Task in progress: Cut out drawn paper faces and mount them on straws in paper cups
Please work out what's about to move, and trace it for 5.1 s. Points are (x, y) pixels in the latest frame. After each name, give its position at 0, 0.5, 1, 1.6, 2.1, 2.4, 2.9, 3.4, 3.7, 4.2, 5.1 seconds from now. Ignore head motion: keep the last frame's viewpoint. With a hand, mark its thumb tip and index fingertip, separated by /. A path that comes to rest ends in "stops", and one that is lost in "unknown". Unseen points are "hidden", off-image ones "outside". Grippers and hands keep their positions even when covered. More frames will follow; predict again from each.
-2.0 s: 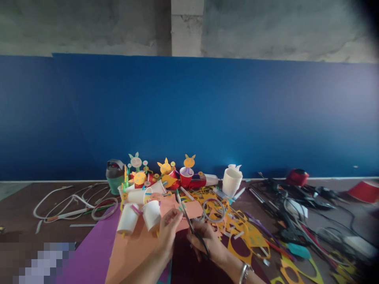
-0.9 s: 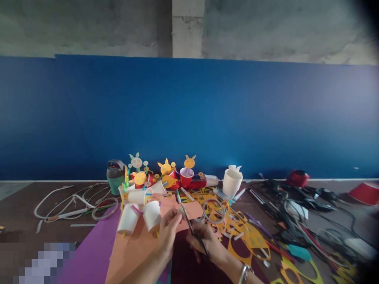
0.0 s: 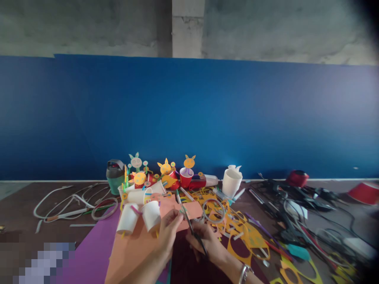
black-handled scissors: (190, 226) (190, 225) (191, 225) (192, 225) (191, 226) (191, 224) (191, 225) (192, 225) (193, 226) (192, 224) (202, 221)
small paper face cutout: (181, 211) (183, 212) (184, 213) (184, 213) (184, 214) (184, 213) (185, 213) (185, 214) (185, 214) (184, 214) (192, 224)
left hand: (183, 214)/(184, 220) (184, 214)/(184, 222) (186, 215)/(186, 222) (184, 215)/(183, 223) (185, 216)/(186, 221) (185, 215)/(186, 222) (186, 216)/(187, 221) (185, 217)/(186, 222) (186, 216)/(186, 223) (185, 218)/(185, 223) (193, 226)/(191, 233)
right hand: (184, 239)/(190, 240) (185, 239)/(191, 239) (186, 238)/(194, 239) (187, 237)/(194, 239) (187, 238)/(192, 240) (186, 237)/(192, 239) (186, 237)/(191, 239) (188, 238)/(194, 240) (188, 238)/(193, 240) (189, 237)/(194, 240) (195, 222)/(198, 229)

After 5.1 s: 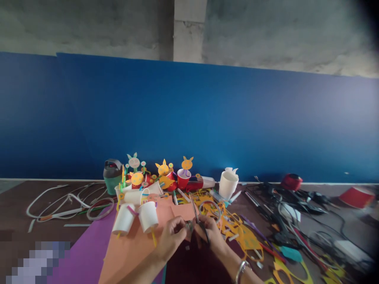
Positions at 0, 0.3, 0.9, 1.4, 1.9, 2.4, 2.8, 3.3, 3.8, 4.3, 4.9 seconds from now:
black-handled scissors: (198, 222) (208, 214) (200, 220) (190, 230) stops
small paper face cutout: (188, 225) (194, 222) (190, 222) (183, 215) stops
left hand: (189, 227)/(187, 234) (191, 236)/(188, 240) (188, 221)/(188, 224) (180, 214)/(181, 219) (182, 216)/(182, 221) (182, 216)/(183, 221) (181, 214)/(182, 220) (181, 215)/(183, 219) (181, 215)/(182, 218) (180, 214)/(180, 220) (182, 216)/(182, 222)
right hand: (192, 223)/(194, 230) (203, 211)/(204, 226) (193, 218)/(194, 228) (181, 236)/(183, 237) (181, 235)/(185, 237) (182, 235)/(185, 237) (183, 235)/(186, 238) (182, 235)/(186, 240) (182, 237)/(187, 240) stops

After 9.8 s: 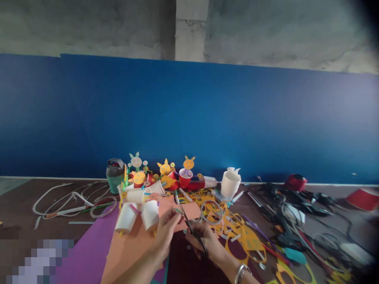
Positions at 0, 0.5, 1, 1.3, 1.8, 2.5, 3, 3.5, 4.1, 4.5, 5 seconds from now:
black-handled scissors: (189, 226) (190, 226) (189, 225) (190, 226) (190, 226) (190, 226) (197, 222) (197, 222) (190, 226) stops
small paper face cutout: (179, 211) (179, 211) (179, 210) (180, 210) (179, 210) (179, 210) (189, 222) (188, 219) (184, 214) stops
left hand: (181, 213)/(181, 218) (182, 214)/(183, 219) (182, 213)/(182, 218) (181, 212)/(181, 218) (181, 212)/(181, 217) (181, 212)/(181, 218) (191, 222)/(188, 228) (188, 219)/(188, 224) (184, 217)/(183, 222) stops
right hand: (184, 238)/(189, 239) (185, 238)/(189, 239) (185, 236)/(191, 240) (184, 236)/(191, 239) (184, 237)/(190, 240) (185, 237)/(192, 240) (190, 225)/(192, 229) (189, 227)/(192, 228) (184, 238)/(187, 237) stops

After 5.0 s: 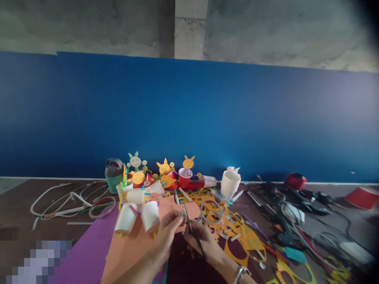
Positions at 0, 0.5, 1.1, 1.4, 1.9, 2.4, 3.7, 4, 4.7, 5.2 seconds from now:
black-handled scissors: (190, 226) (190, 226) (190, 225) (191, 224) (196, 222) (191, 231) (189, 225) (195, 221) (209, 212) (205, 210)
small paper face cutout: (184, 213) (183, 213) (183, 214) (183, 214) (181, 217) (185, 238) (177, 239) stops
peach paper with several drawn faces: (191, 211) (191, 211) (191, 211) (191, 211) (191, 211) (191, 211) (191, 211) (188, 207) (181, 197) (191, 216)
left hand: (184, 216)/(183, 220) (184, 215)/(183, 220) (185, 216)/(184, 220) (185, 216)/(184, 220) (184, 218)/(181, 220) (186, 239)/(185, 242) unknown
right hand: (183, 238)/(187, 239) (183, 236)/(188, 239) (186, 236)/(192, 240) (186, 236)/(193, 239) (189, 232)/(193, 229) (183, 240)/(187, 239) (192, 233)/(192, 227) unknown

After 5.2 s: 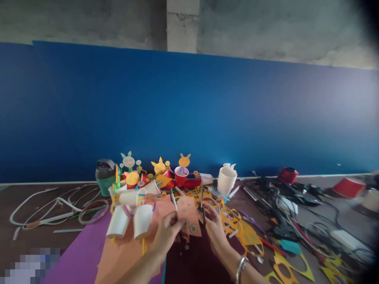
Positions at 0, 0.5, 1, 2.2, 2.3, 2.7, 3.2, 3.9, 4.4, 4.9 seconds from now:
black-handled scissors: (203, 209) (186, 224) (186, 223) (189, 225) (189, 225) (188, 224) (187, 224) (188, 223) (188, 223) (194, 221)
peach paper with several drawn faces: (188, 215) (170, 201) (173, 202) (172, 196) (175, 197) (177, 199) (183, 202) (183, 203) (186, 205) (185, 206)
left hand: (187, 217)/(186, 219) (173, 207)/(171, 208) (174, 209)/(173, 210) (169, 200)/(170, 201) (173, 201)/(173, 203) (174, 202)/(174, 205) (178, 209)/(175, 211) (180, 211)/(175, 215) (179, 213)/(174, 213) (179, 213)/(178, 213)
right hand: (197, 212)/(199, 205) (182, 237)/(183, 230) (180, 237)/(184, 231) (189, 237)/(189, 233) (188, 239)/(189, 234) (186, 238)/(189, 237) (184, 237)/(186, 233) (182, 233)/(186, 232) (183, 235)/(187, 232) (190, 227)/(191, 227)

